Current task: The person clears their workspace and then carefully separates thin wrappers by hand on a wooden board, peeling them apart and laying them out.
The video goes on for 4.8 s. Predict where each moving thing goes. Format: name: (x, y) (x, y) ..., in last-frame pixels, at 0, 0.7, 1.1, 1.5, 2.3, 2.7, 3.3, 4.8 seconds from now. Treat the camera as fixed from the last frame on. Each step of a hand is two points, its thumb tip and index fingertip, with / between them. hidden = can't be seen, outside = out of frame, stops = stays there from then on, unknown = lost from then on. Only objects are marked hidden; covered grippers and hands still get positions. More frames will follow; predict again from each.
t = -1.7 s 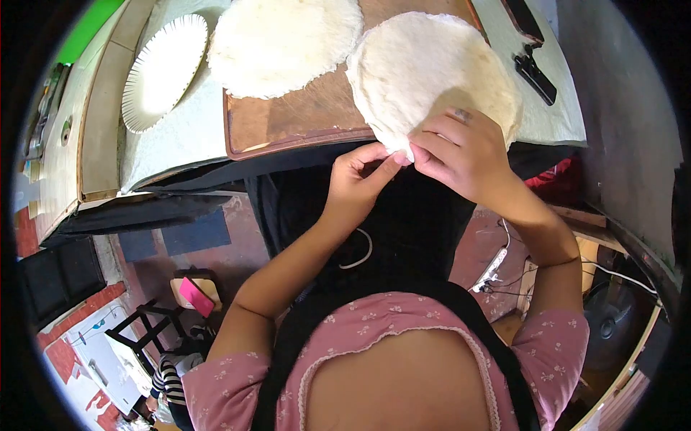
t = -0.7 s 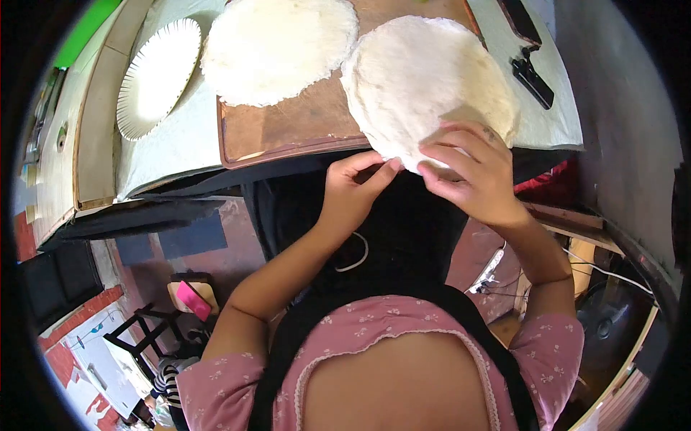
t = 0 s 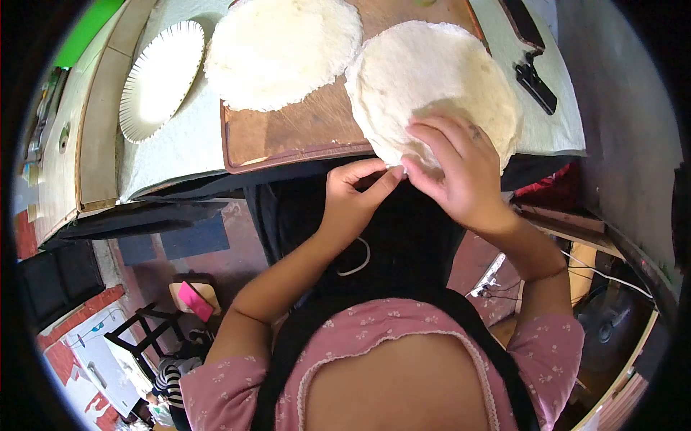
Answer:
thin round white wrapper: (432, 93) (443, 78) (432, 70) (443, 61) (440, 86) (443, 88) (457, 85) (423, 91)
left hand: (398, 171)/(401, 165) (403, 166)/(404, 159) (398, 163)/(401, 151) (401, 120)/(394, 90) (414, 98)/(399, 48) (414, 102)/(390, 45) (417, 99)/(380, 42) (357, 115)/(351, 70)
right hand: (414, 151)/(419, 136) (415, 123)/(409, 104) (440, 66)/(440, 63) (414, 104)/(420, 75) (458, 59)/(450, 47) (474, 50)/(461, 40) (521, 53)/(506, 44) (489, 154)/(465, 141)

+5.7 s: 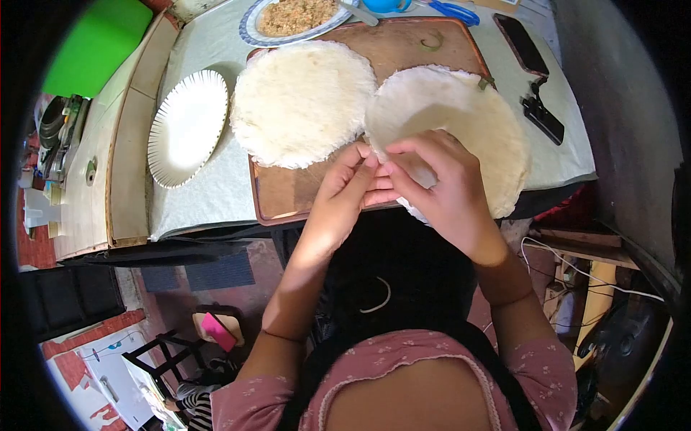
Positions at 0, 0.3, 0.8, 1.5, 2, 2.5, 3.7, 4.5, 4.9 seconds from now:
thin round white wrapper: (432, 127) (428, 123) (430, 121) (443, 126) (439, 131) (437, 136) (437, 155) (438, 150) (427, 161)
left hand: (370, 156)/(388, 146) (377, 160)/(389, 157) (383, 163)/(393, 165) (405, 149)/(395, 165) (404, 178)/(394, 192) (405, 180)/(383, 185) (395, 147)/(381, 166) (389, 184)/(384, 153) (365, 190)/(372, 146)
right hand: (395, 167)/(401, 153) (388, 165)/(396, 157) (404, 150)/(415, 148) (423, 159)/(436, 161) (405, 177)/(424, 173) (410, 179)/(420, 181) (446, 161)/(457, 165) (418, 178)/(420, 169) (440, 174)/(447, 172)

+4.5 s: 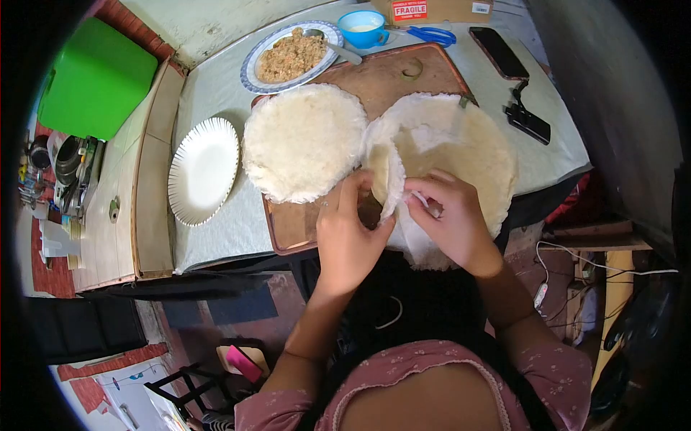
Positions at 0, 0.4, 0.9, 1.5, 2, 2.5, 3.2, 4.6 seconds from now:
thin round white wrapper: (423, 172) (417, 183) (419, 205) (425, 209) (427, 210) (434, 212) (436, 216) (438, 211)
left hand: (385, 208)/(376, 182) (366, 216)/(367, 176) (362, 207)/(365, 166) (364, 182)/(354, 172) (390, 171)/(372, 167) (403, 182)/(385, 164) (400, 178)/(387, 167) (409, 172)/(390, 158)
right hand: (409, 199)/(410, 192) (429, 193)/(435, 190) (429, 183)/(434, 176) (428, 171)/(439, 170) (411, 179)/(422, 168) (412, 187)/(422, 176) (407, 177)/(419, 167) (422, 171)/(433, 166)

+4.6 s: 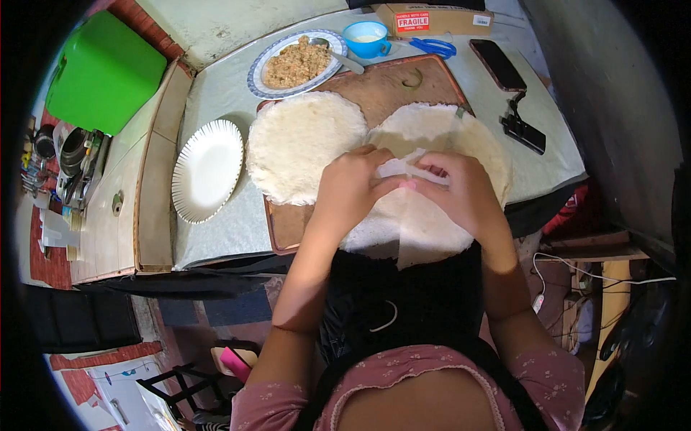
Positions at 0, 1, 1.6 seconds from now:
thin round white wrapper: (432, 215) (462, 194) (458, 179)
thin round white wrapper: (376, 221) (367, 200) (354, 198)
left hand: (405, 178)/(387, 164) (350, 173)/(341, 175) (314, 161)/(315, 163)
right hand: (417, 177)/(428, 173) (486, 168)/(484, 171) (514, 209)/(504, 200)

